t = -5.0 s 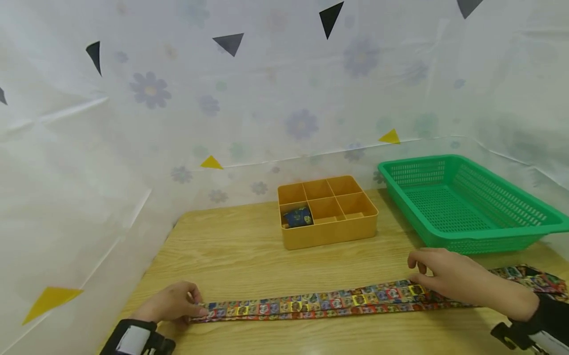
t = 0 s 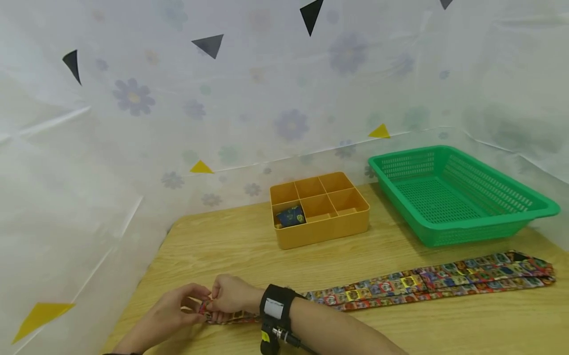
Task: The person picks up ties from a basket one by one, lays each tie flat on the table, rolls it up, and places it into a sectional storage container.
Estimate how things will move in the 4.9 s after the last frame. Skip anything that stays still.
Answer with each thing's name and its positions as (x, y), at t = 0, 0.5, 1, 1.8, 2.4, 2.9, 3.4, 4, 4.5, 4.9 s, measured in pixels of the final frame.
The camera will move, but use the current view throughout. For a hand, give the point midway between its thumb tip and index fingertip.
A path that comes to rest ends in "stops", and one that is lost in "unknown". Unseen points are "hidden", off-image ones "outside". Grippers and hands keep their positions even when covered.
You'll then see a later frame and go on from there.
colorful patterned tie: (372, 292) (373, 291) (374, 291) (379, 291) (381, 290) (382, 290) stops
left hand: (212, 307) (223, 302) (224, 306) (236, 303) (230, 297) (229, 296) (233, 303) (233, 306) (238, 310) (240, 316)
right hand: (212, 308) (207, 306) (215, 301) (223, 306) (224, 294) (226, 296) (232, 296) (230, 300) (226, 304) (228, 308)

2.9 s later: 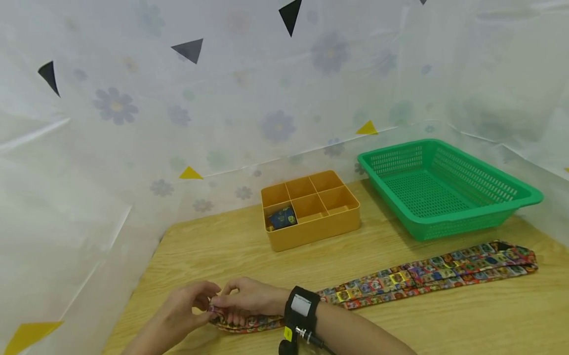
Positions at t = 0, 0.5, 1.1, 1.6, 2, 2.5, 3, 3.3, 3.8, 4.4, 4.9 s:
left hand: (222, 303) (227, 310) (227, 313) (231, 316) (234, 322) (234, 316) (242, 319) (249, 321) (244, 319) (251, 313) (258, 319)
right hand: (220, 303) (225, 302) (223, 306) (219, 312) (222, 315) (230, 315) (232, 317) (234, 315) (239, 314) (240, 321) (243, 317)

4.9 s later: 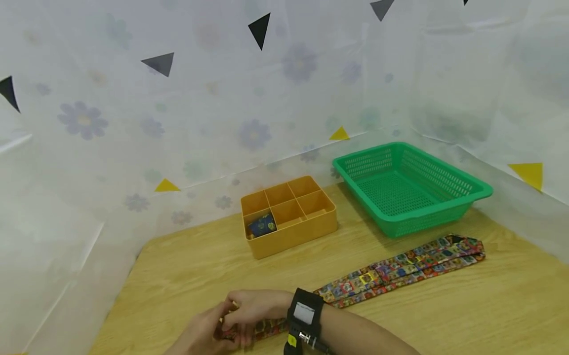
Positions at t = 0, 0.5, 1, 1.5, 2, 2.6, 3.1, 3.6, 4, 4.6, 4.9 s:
colorful patterned tie: (354, 286) (352, 287) (354, 287) (357, 285) (360, 283) (363, 282) (366, 282) (370, 281) (371, 278) (374, 279) (377, 277)
left hand: (241, 327) (236, 326) (242, 316) (251, 316) (252, 313) (259, 306) (264, 315) (264, 308) (271, 293) (276, 301) (277, 300)
right hand: (225, 326) (230, 322) (222, 320) (236, 311) (248, 309) (244, 307) (252, 309) (260, 308) (261, 302) (267, 300) (269, 301)

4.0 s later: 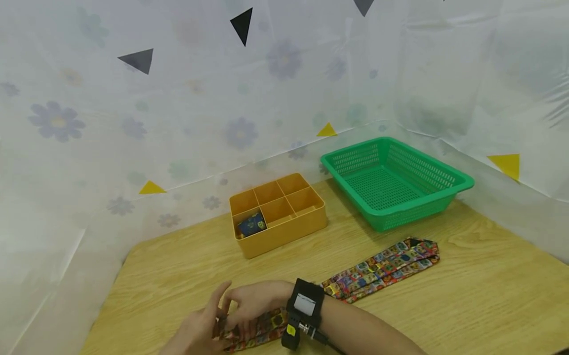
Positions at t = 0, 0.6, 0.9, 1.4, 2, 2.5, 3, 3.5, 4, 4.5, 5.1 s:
left hand: (235, 312) (242, 318) (242, 318) (241, 322) (247, 325) (251, 325) (242, 326) (244, 320) (247, 320) (255, 323) (248, 324)
right hand: (225, 322) (230, 320) (232, 321) (235, 327) (236, 328) (241, 319) (238, 319) (239, 320) (236, 328) (240, 318) (242, 317)

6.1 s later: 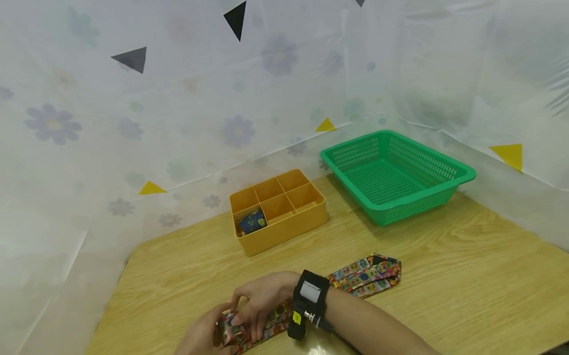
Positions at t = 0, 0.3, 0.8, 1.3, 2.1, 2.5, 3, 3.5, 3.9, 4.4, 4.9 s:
colorful patterned tie: (336, 283) (334, 283) (333, 284) (333, 284) (282, 322) stops
right hand: (234, 318) (226, 326) (236, 330) (228, 327) (234, 318) (230, 321) (235, 316) (235, 324) (236, 323) (230, 329) (233, 321)

